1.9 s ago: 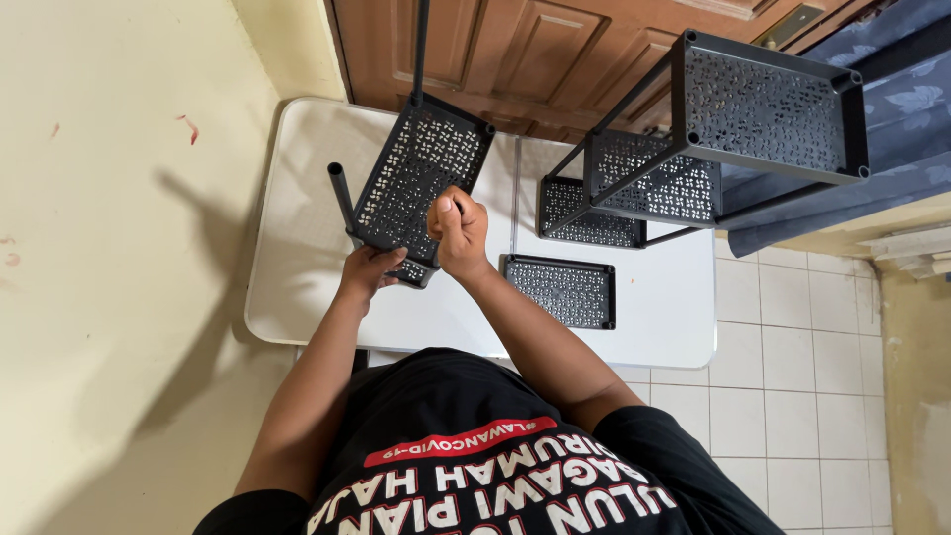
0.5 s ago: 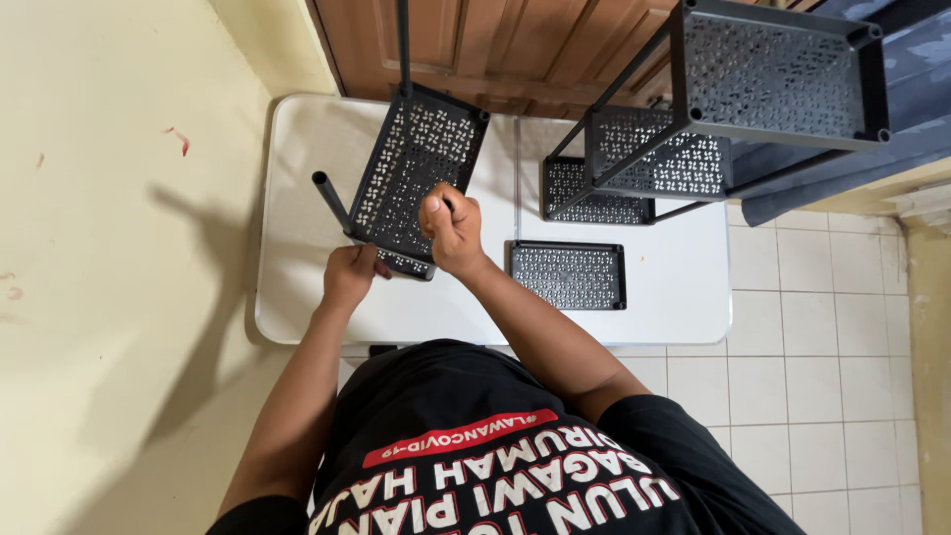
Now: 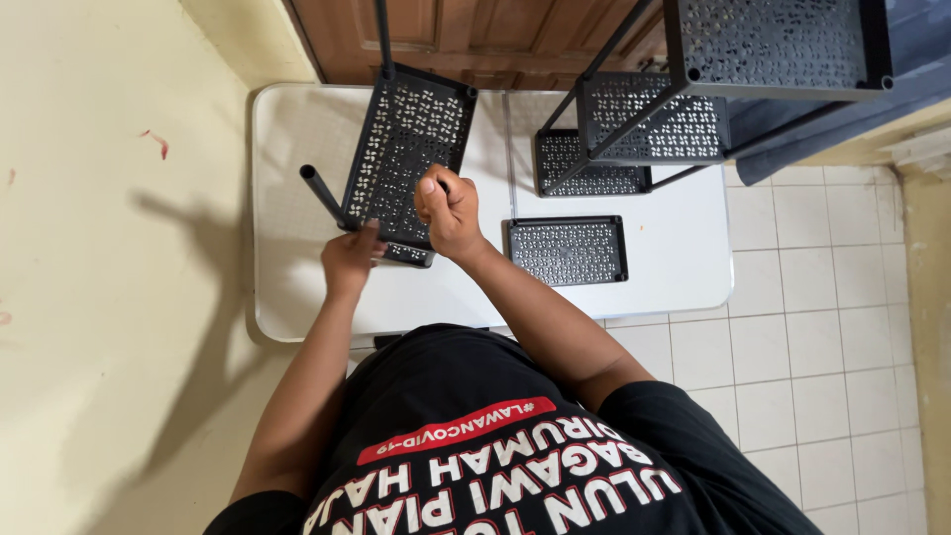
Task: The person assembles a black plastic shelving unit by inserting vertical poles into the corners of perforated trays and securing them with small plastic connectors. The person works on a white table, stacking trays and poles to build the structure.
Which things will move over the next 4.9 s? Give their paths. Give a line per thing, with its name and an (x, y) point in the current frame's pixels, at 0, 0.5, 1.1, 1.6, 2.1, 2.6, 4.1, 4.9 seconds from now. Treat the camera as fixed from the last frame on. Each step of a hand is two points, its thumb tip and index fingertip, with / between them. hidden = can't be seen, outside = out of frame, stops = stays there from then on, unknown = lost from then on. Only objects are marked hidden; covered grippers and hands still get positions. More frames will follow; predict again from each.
left hand: (375, 221)/(380, 244) (361, 218)/(367, 239) (366, 220)/(365, 242) (361, 226)/(364, 242) (350, 232)/(356, 248) stops
right hand: (426, 177)/(431, 204) (428, 178)/(439, 208) (441, 174)/(444, 202) (441, 184)/(442, 211) (425, 199)/(431, 223) (418, 199)/(424, 222) (428, 204)/(433, 226) (430, 205)/(435, 226)

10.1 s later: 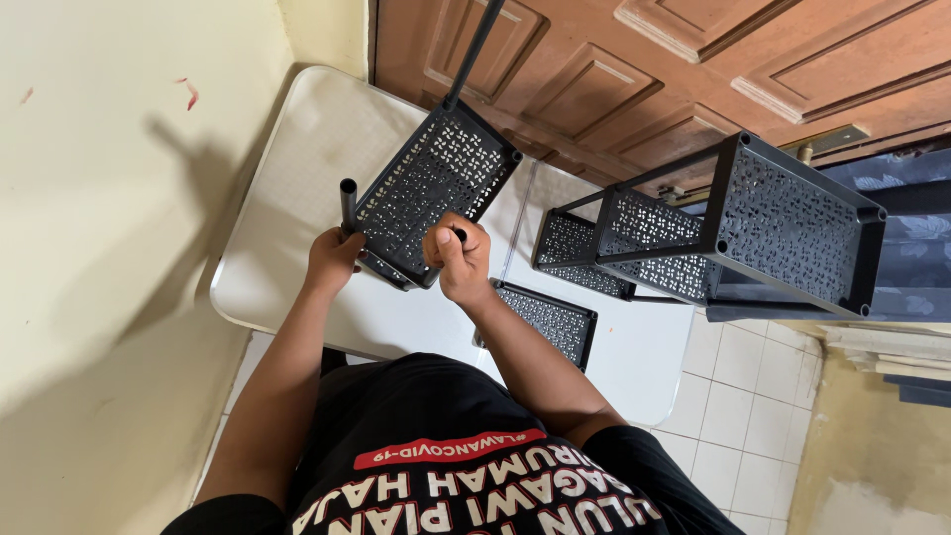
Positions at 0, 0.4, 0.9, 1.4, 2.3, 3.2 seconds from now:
left hand: (361, 235)/(362, 246) (361, 235)/(363, 244) (358, 231)/(362, 238) (355, 227)/(360, 232) (361, 223)/(350, 203) (353, 187)/(338, 223)
right hand: (444, 229)/(442, 252) (430, 228)/(435, 253) (426, 222)/(441, 250) (419, 219)/(435, 250) (423, 215)/(438, 243) (416, 215)/(421, 245)

